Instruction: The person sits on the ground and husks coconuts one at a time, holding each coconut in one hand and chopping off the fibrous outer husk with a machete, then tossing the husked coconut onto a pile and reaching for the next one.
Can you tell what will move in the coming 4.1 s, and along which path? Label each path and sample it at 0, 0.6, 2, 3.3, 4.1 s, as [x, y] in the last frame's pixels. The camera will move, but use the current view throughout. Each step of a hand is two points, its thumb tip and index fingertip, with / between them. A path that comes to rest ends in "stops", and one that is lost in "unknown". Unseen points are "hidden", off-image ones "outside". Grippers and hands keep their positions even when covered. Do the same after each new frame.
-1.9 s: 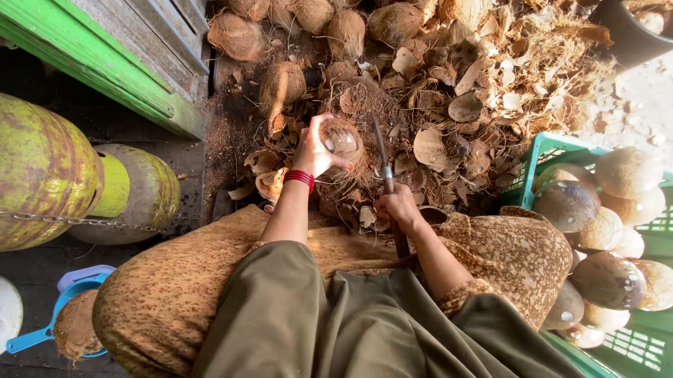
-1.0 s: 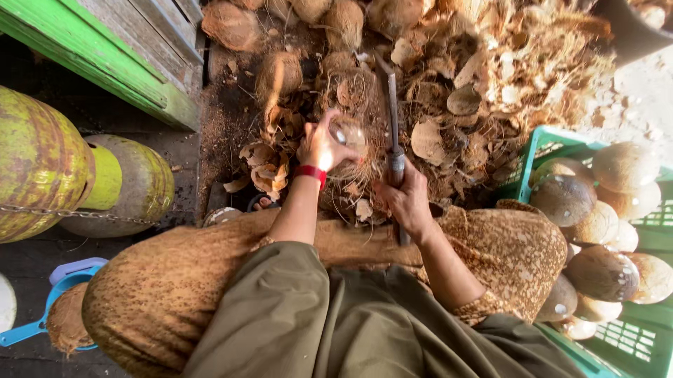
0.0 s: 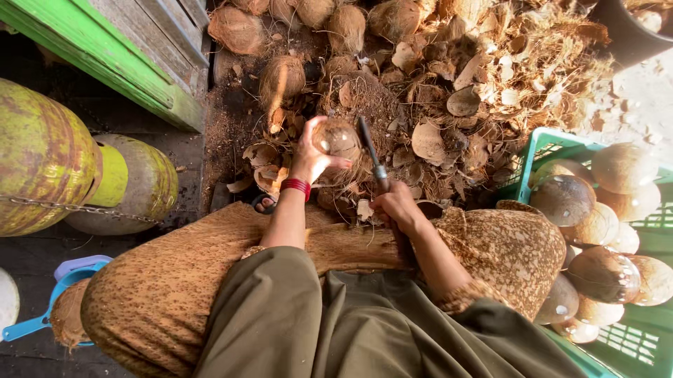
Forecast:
round brown coconut: [335, 143] [339, 136] [346, 138] [343, 137] [351, 139]
left hand: [353, 164]/[328, 117] [357, 153]/[329, 108] [356, 165]/[340, 113] [361, 164]/[341, 108] [368, 170]/[348, 114]
right hand: [372, 201]/[378, 197] [374, 189]/[379, 186] [372, 184]/[372, 182] [370, 188]/[372, 184] [374, 183]/[377, 185]

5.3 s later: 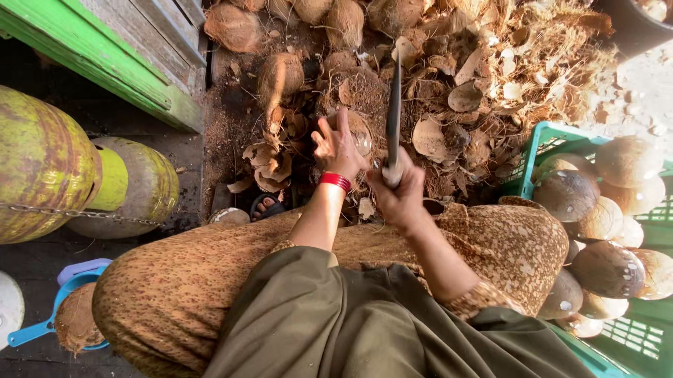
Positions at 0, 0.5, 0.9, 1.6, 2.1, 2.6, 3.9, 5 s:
machete with dark handle: [392, 163] [382, 147] [382, 167] [383, 160] [381, 165] [385, 163] [378, 168] [369, 171]
round brown coconut: [350, 135] [347, 135] [340, 138] [341, 132] [342, 134] [336, 133] [339, 138] [341, 136]
left hand: [366, 166]/[340, 107] [360, 172]/[336, 109] [351, 168]/[326, 115] [354, 165]/[331, 109] [355, 164]/[327, 111] [354, 142]/[321, 109] [348, 171]/[329, 112] [353, 171]/[327, 115]
right hand: [376, 175]/[381, 173] [373, 178]/[376, 172] [368, 190]/[372, 189] [372, 187]/[380, 184] [369, 190]/[375, 186] [371, 189]/[375, 186] [360, 193]/[362, 191] [368, 195]/[371, 191]

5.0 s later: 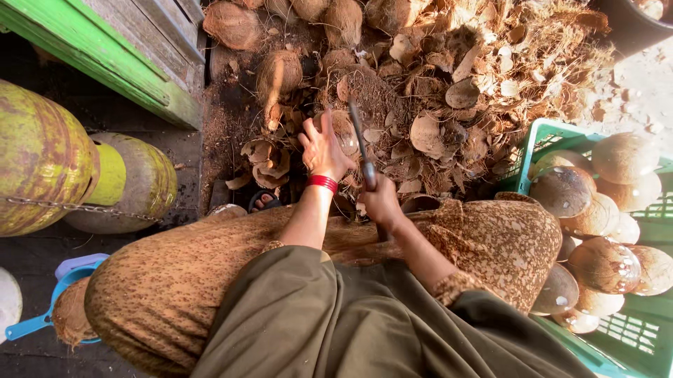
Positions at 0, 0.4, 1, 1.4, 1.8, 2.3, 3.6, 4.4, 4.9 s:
machete with dark handle: [367, 168] [375, 164] [383, 148] [373, 166] [371, 165] [381, 149] [381, 167] [376, 170] [384, 164]
round brown coconut: [339, 133] [318, 144] [338, 135] [332, 139] [340, 136] [338, 137] [331, 148] [338, 139] [356, 140]
left hand: [351, 168]/[325, 112] [338, 147]/[289, 133] [358, 158]/[320, 118] [350, 164]/[319, 121] [354, 166]/[331, 115] [348, 161]/[324, 118] [348, 167]/[323, 122] [355, 160]/[327, 118] [364, 163]/[347, 112]
right hand: [365, 192]/[369, 188] [371, 194]/[375, 191] [373, 181]/[378, 178] [361, 193]/[368, 190] [367, 186]/[369, 181] [372, 178]/[379, 175] [371, 196]/[374, 192] [364, 198]/[372, 195] [384, 184]/[380, 180]

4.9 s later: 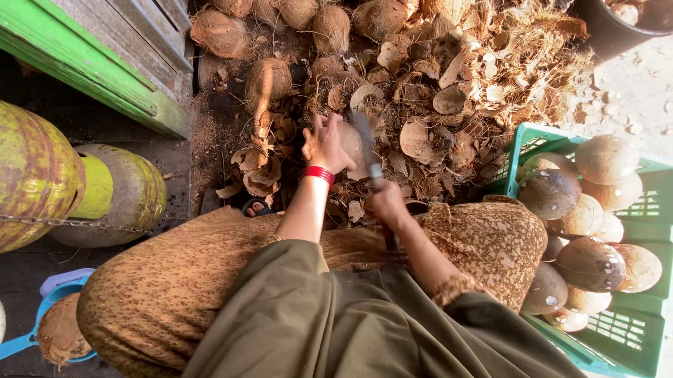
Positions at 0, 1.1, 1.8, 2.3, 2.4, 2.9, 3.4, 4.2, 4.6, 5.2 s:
machete with dark handle: [374, 170] [367, 157] [372, 158] [384, 165] [381, 164] [377, 155] [371, 169] [370, 171] [380, 172] [368, 168]
round brown coconut: [346, 146] [333, 148] [328, 144] [321, 142] [321, 140] [337, 142] [340, 142] [329, 152] [325, 161] [299, 166]
left hand: [355, 169]/[337, 119] [345, 175]/[325, 123] [341, 171]/[326, 125] [340, 158]/[308, 121] [340, 151]/[302, 127] [352, 170]/[323, 122] [358, 168]/[328, 117] [344, 179]/[320, 131] [327, 185]/[312, 149] [310, 166]/[274, 149]
right hand: [375, 189]/[371, 186] [361, 191]/[366, 187] [365, 190]/[370, 186] [373, 191]/[378, 188] [371, 193]/[376, 190] [365, 188]/[372, 188] [365, 198]/[368, 194] [377, 198]/[376, 187] [378, 197]/[379, 192] [363, 198]/[368, 195]

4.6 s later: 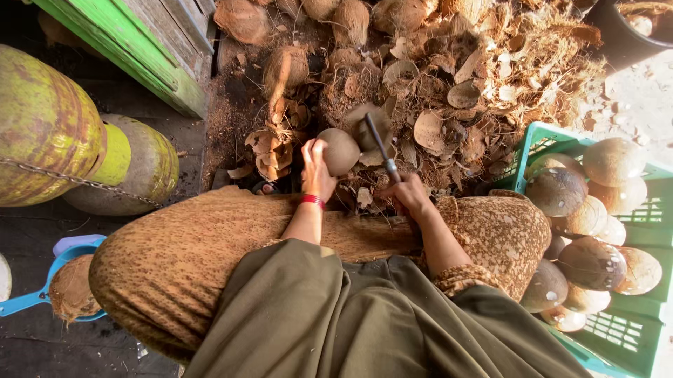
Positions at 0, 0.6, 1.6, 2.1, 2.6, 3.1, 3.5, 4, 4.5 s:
machete with dark handle: [390, 166] [379, 160] [402, 171] [396, 158] [398, 152] [400, 138] [404, 136] [424, 128] [383, 160]
round brown coconut: [336, 152] [310, 155] [625, 325] [576, 314] stops
fibrous brown coconut: [73, 289] [73, 289] [73, 289] [73, 289] [86, 271] [97, 257] [41, 224] [275, 54] [349, 139]
left hand: [337, 175]/[325, 138] [322, 155]/[288, 137] [627, 341]/[602, 276] [319, 111]/[302, 95] [273, 113]/[276, 76] [122, 256]/[70, 237] [33, 222]/[26, 207] [240, 34]/[273, 28] [337, 115]/[326, 115]
right hand: [386, 190]/[387, 186] [372, 189]/[377, 187] [380, 189]/[386, 190] [389, 183]/[389, 181] [396, 177]/[404, 170] [399, 167]/[408, 163] [395, 163]/[397, 160] [407, 151]/[406, 152] [375, 183]/[377, 184]

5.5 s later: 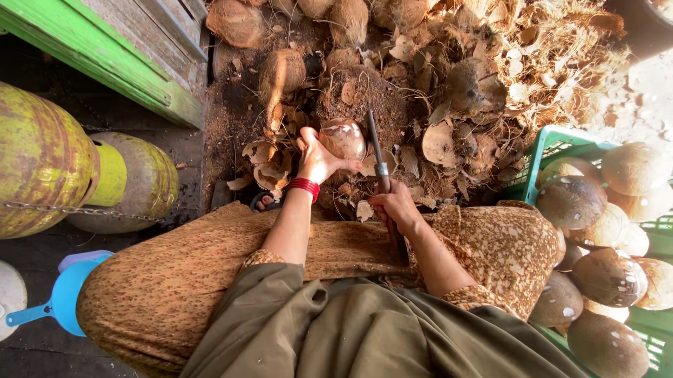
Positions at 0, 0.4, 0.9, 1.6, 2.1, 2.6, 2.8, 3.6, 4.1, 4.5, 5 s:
machete with dark handle: [382, 169] [379, 171] [390, 171] [386, 164] [364, 173] [374, 181] [381, 162] [372, 179] [373, 173] [389, 162] [386, 167]
fibrous brown coconut: [342, 143] [343, 148] [337, 138] [330, 142] [321, 145] [331, 141] [332, 149] [332, 137] [339, 149] [336, 152] [337, 142]
left hand: [361, 161]/[316, 125] [358, 162]/[329, 114] [346, 135]/[316, 118] [344, 151]/[319, 111] [344, 169]/[321, 121] [350, 165]/[320, 124] [346, 171]/[323, 127] [349, 156]/[320, 113] [353, 172]/[335, 123] [347, 174]/[330, 129] [344, 161]/[324, 120]

